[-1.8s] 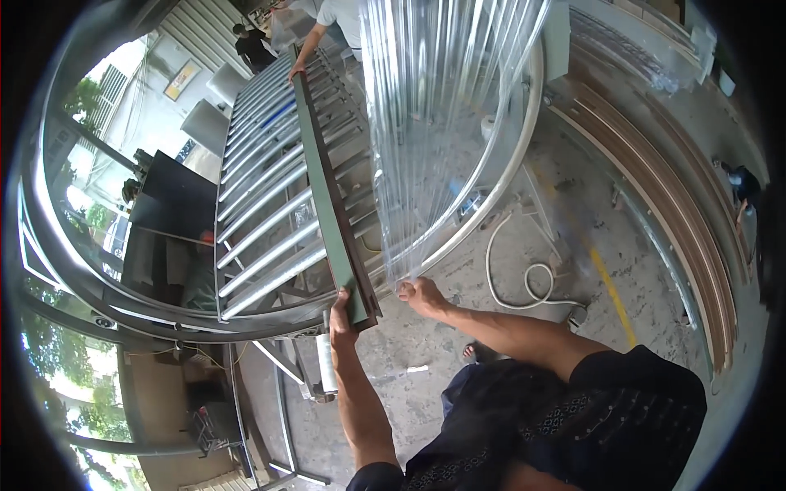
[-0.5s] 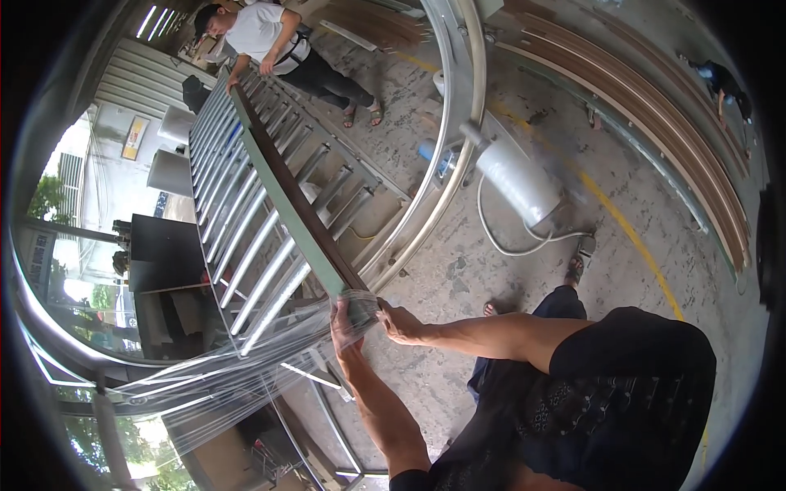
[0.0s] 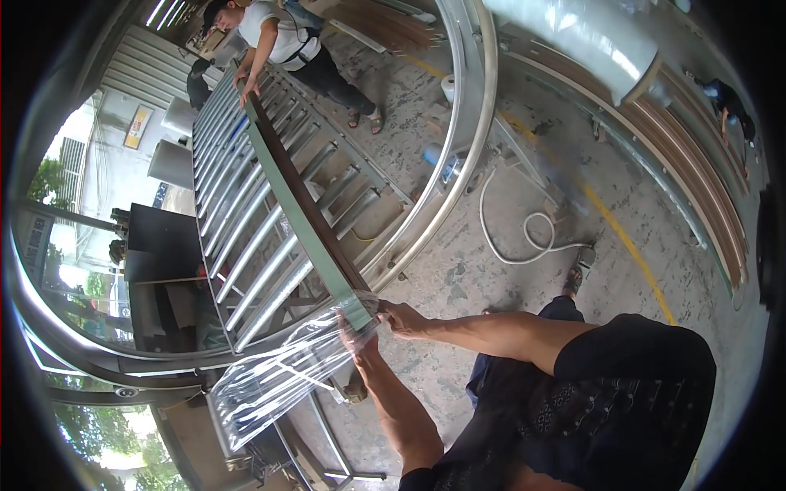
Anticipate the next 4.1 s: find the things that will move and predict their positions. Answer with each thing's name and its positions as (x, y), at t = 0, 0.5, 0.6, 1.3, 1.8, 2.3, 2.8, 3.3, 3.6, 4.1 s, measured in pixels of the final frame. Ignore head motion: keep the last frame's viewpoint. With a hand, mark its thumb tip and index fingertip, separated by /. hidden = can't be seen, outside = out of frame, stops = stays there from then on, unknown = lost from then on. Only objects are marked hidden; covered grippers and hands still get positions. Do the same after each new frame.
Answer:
clear plastic stretch film: (289, 372) (337, 333) (341, 329) (368, 321) (366, 315) (397, 180) (234, 335) (252, 368) (275, 359) (328, 345)
left hand: (335, 311)/(346, 298) (368, 358)/(377, 359) (341, 345)/(333, 345) (345, 305)/(354, 304) (346, 308)/(357, 301) (344, 307)/(353, 301) (335, 303)/(351, 297) (327, 347)/(334, 343) (331, 322)/(315, 328) (345, 310)/(348, 317)
right hand: (387, 318)/(372, 307) (391, 315)/(379, 308) (386, 319)/(376, 313) (377, 325)/(370, 319) (441, 348)/(441, 353) (367, 294)/(360, 295) (340, 322)/(366, 305) (346, 321)/(367, 300) (345, 332)/(358, 304) (382, 334)/(369, 321)

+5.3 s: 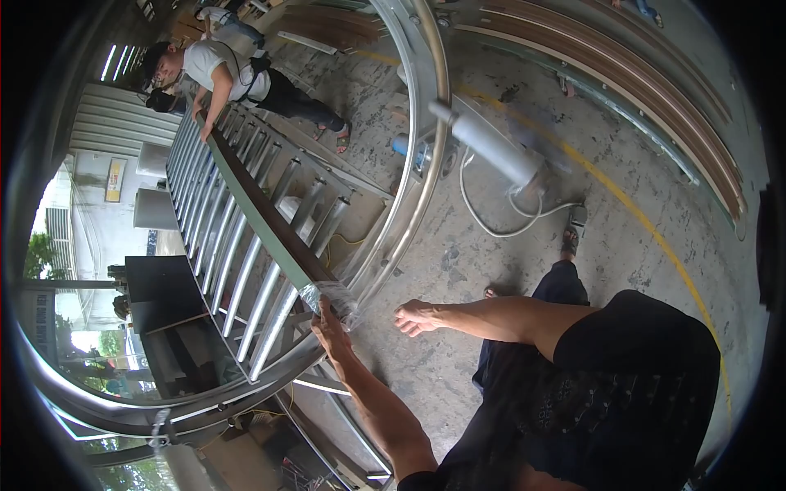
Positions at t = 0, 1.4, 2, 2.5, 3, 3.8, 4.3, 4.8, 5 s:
long green and brown beam: (252, 205) (254, 200) (258, 211) (258, 198) (256, 233) (259, 216) stops
clear plastic stretch film: (329, 301) (328, 295) (328, 307) (316, 311) (335, 312) (335, 298) (332, 293) (330, 288) (319, 281)
left hand: (322, 296)/(330, 303) (310, 305)/(325, 294) (330, 350)/(332, 350) (332, 305)/(318, 317) (337, 312)/(332, 309) (346, 301)/(341, 303) (342, 302)/(340, 302) (338, 305)/(342, 297) (339, 306)/(340, 294)
right hand: (395, 314)/(394, 315) (329, 317)/(336, 309) (339, 328)/(343, 304) (417, 115)/(441, 95) unknown

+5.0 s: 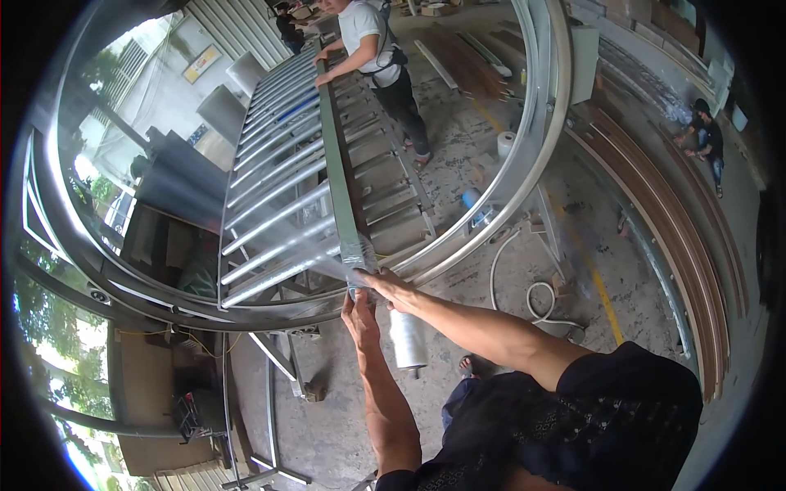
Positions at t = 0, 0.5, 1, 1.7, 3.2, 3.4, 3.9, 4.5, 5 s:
long green and brown beam: (338, 174) (334, 170) (337, 165) (342, 158) (335, 155) (338, 156) (347, 155) (343, 159) (336, 157)
left hand: (358, 291)/(363, 282) (360, 282)/(360, 282) (324, 291)/(325, 293) (339, 269)/(359, 275) (339, 268)/(349, 266) (340, 267)/(353, 266) (346, 273)/(348, 264) (336, 310)/(346, 311) (353, 271)/(335, 279)
right hand: (353, 273)/(363, 280) (344, 268)/(361, 275) (352, 269)/(360, 272) (353, 282)/(351, 281) (405, 282)/(399, 293) (396, 261)/(387, 274) (352, 271)/(370, 272) (340, 287)/(362, 282) (354, 300)/(362, 288)

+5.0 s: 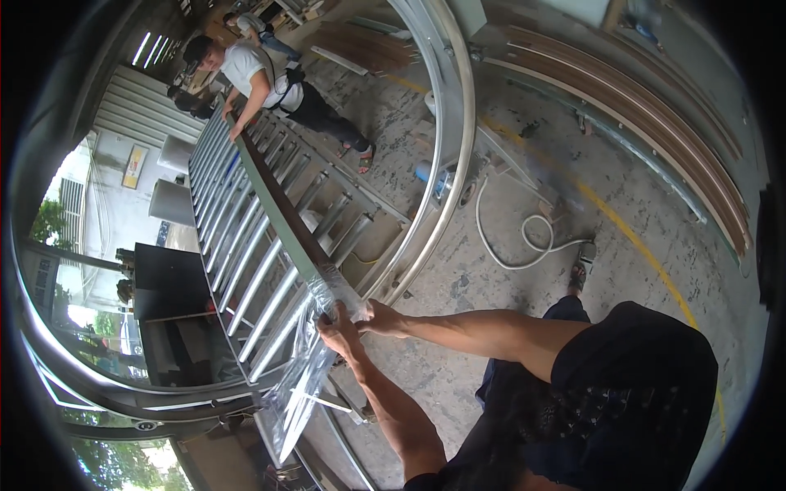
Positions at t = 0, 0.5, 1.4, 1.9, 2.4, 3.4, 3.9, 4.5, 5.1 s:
long green and brown beam: (275, 204) (275, 212) (288, 224) (281, 218) (278, 214) (293, 214) (285, 216) (276, 212) (281, 217)
clear plastic stretch film: (334, 298) (331, 298) (341, 287) (338, 290) (334, 299) (348, 309) (347, 308) (323, 283) (343, 293)
left hand: (340, 300)/(330, 312) (337, 307)/(340, 314) (358, 290)/(348, 300) (355, 296)/(345, 303) (347, 304)/(344, 310) (366, 333)/(357, 333) (351, 335)/(344, 330) (349, 292)/(323, 284) (350, 293)/(329, 297)
right hand: (354, 324)/(358, 308) (405, 282)/(406, 285) (424, 314)/(425, 311) (432, 311)/(436, 311) (436, 299)/(440, 301) (443, 171)/(440, 168) (350, 279)/(331, 262) (357, 300)/(339, 300) (430, 313)/(426, 316)

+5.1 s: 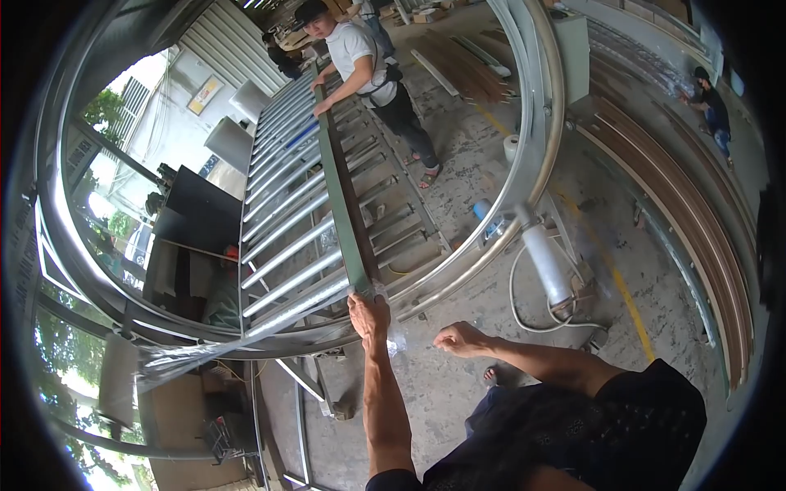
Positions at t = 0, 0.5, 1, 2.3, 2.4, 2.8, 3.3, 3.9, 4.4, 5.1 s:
long green and brown beam: (341, 203) (345, 203) (347, 207) (345, 215) (357, 205) (349, 219) (355, 233) (357, 278) (364, 277) (389, 301)
clear plastic stretch film: (371, 295) (370, 294) (382, 295) (369, 320) (378, 311) (374, 337) (381, 371) (393, 424) (403, 420) (410, 449)
left hand: (378, 297)/(356, 293) (376, 297)/(357, 297) (378, 301)/(364, 300) (372, 328)/(366, 312) (369, 332)/(364, 316) (363, 361)/(352, 358) (413, 384)/(380, 389) (417, 440)/(392, 440) (431, 433)/(400, 430) (439, 466)/(406, 466)
right hand: (443, 342)/(438, 343) (502, 365)/(500, 362) (417, 306)/(411, 309) (379, 339)/(382, 323) (381, 337)/(383, 320) (388, 347)/(387, 333) (440, 415)/(425, 397) (581, 360)/(579, 360) (631, 362)/(632, 362) (624, 388)/(624, 389)

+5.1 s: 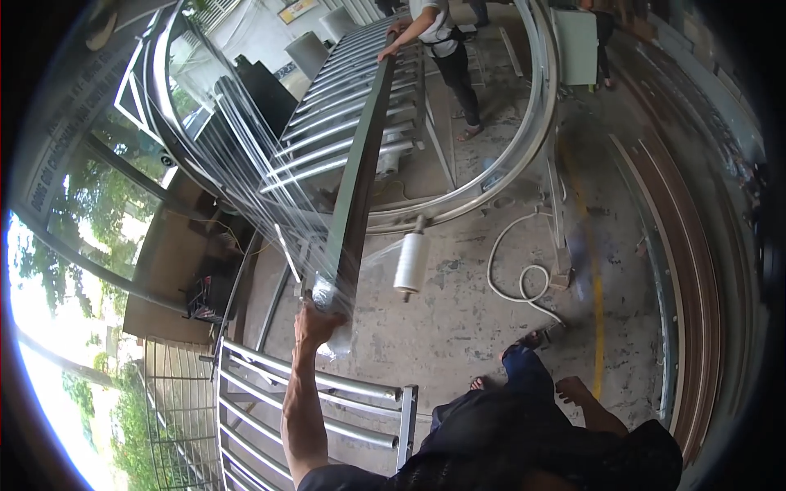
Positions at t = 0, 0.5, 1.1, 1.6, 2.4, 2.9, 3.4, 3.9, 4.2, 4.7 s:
long green and brown beam: (362, 166) (347, 194) (350, 202) (348, 216) (350, 197) (355, 186) (365, 180) (356, 200) (353, 209) (354, 213)
clear plastic stretch film: (329, 295) (323, 345) (334, 343) (336, 330) (334, 311) (338, 295) (351, 286) (340, 316) (339, 332) (339, 333)
left hand: (343, 320)/(321, 313) (335, 370)/(315, 364) (347, 366)/(327, 364) (346, 363)/(324, 358) (342, 355)/(296, 333) (340, 339)/(318, 331) (355, 332)/(332, 325) (345, 365)/(322, 358) (344, 380)/(321, 375) (345, 380)/(321, 375)
right hand: (556, 385)/(556, 388) (553, 379)/(555, 382) (550, 359)/(551, 361) (539, 367)/(540, 369) (536, 373)/(537, 375) (537, 379)/(539, 382) (541, 375)/(542, 379) (527, 368)/(530, 371) (486, 364)/(487, 358) (344, 355)/(367, 354)

